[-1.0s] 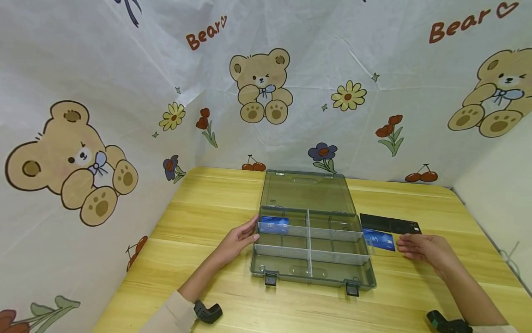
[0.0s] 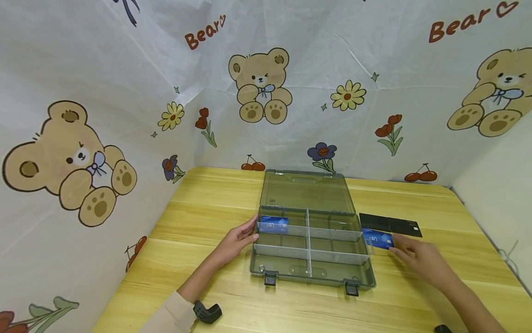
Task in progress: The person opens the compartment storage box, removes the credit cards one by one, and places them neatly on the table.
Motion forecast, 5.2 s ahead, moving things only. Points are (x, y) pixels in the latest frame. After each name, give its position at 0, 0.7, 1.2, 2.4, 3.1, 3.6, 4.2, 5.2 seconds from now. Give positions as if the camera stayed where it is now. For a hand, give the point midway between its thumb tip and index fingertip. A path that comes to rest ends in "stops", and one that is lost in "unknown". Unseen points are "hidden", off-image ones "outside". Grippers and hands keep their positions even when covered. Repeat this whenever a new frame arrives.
right hand: (396, 244) (392, 250) (395, 246) (358, 218) (325, 210) (311, 206) (301, 206) (293, 211)

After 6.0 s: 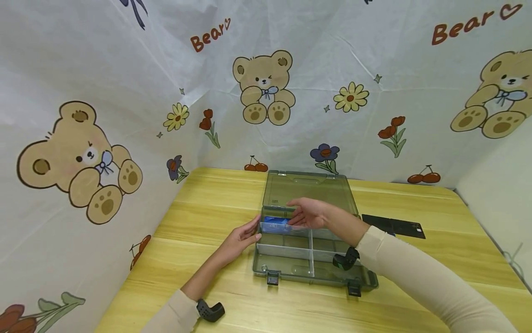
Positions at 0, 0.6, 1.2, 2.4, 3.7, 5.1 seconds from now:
blue VIP card: (276, 225) (276, 224) (276, 224) (275, 220) (277, 216) (289, 214)
right hand: (293, 212) (293, 211) (293, 211) (288, 212) (289, 211) (306, 210)

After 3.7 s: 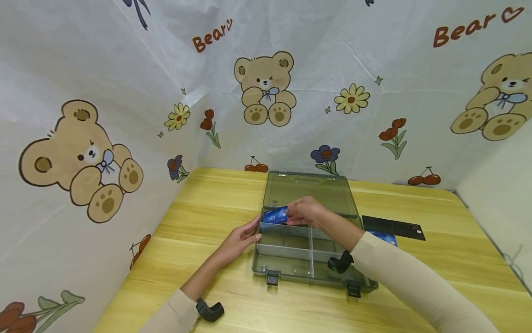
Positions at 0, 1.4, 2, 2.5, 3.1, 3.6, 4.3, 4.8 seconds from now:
blue VIP card: (277, 216) (289, 215) (297, 216) (306, 215) (322, 215) (335, 219) (356, 223) (370, 226)
right hand: (288, 211) (306, 211) (314, 212) (324, 211) (341, 212) (355, 216) (380, 222) (394, 226)

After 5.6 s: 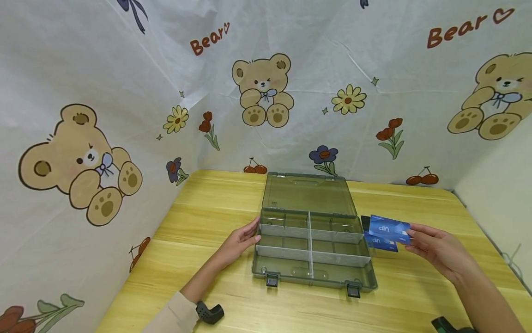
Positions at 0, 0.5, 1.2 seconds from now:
blue VIP card: (390, 229) (400, 232) (407, 234)
right hand: (414, 231) (425, 235) (431, 237)

